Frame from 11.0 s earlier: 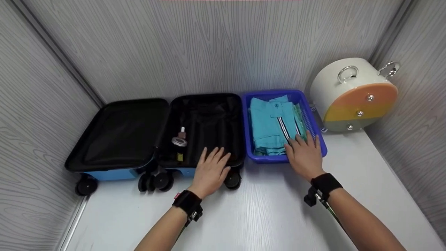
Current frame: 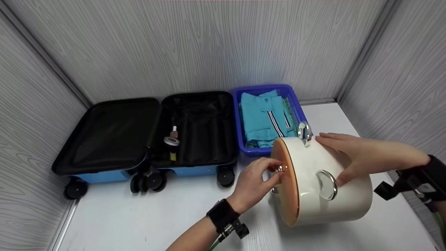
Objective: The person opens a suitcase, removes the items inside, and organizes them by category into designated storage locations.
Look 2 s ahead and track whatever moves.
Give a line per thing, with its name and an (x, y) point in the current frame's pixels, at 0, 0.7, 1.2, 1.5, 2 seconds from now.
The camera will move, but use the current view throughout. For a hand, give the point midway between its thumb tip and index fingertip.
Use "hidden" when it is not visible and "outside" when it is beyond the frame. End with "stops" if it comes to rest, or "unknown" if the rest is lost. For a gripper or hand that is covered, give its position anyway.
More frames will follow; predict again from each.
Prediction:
orange drawer with silver knob: (286, 178) (271, 177) stops
left hand: (280, 166) (244, 169) (237, 166) (218, 156) (187, 141)

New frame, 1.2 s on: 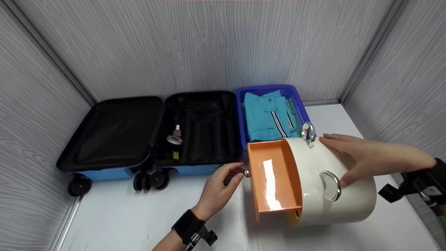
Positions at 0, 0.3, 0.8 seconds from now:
left hand: (240, 165) (221, 155) (191, 140)

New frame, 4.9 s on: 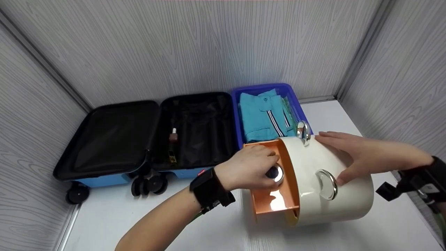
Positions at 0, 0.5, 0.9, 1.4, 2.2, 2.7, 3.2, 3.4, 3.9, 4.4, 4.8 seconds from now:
orange drawer with silver knob: (275, 190) (275, 190) (270, 178) (274, 177) (284, 178) (288, 177) stops
yellow drawer with silver knob: (291, 217) (291, 217) (291, 217) (291, 217) (291, 217) (291, 217) (291, 217) (291, 217) (283, 189) (279, 186) (270, 183)
left hand: (273, 170) (238, 156) (243, 171) (249, 170) (274, 166) (280, 165) (280, 167) (279, 169) (276, 176) (269, 178) (251, 180)

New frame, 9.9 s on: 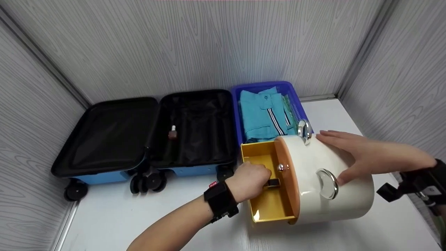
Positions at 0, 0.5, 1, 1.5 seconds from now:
left hand: (261, 179) (260, 179) (264, 170) (236, 174)

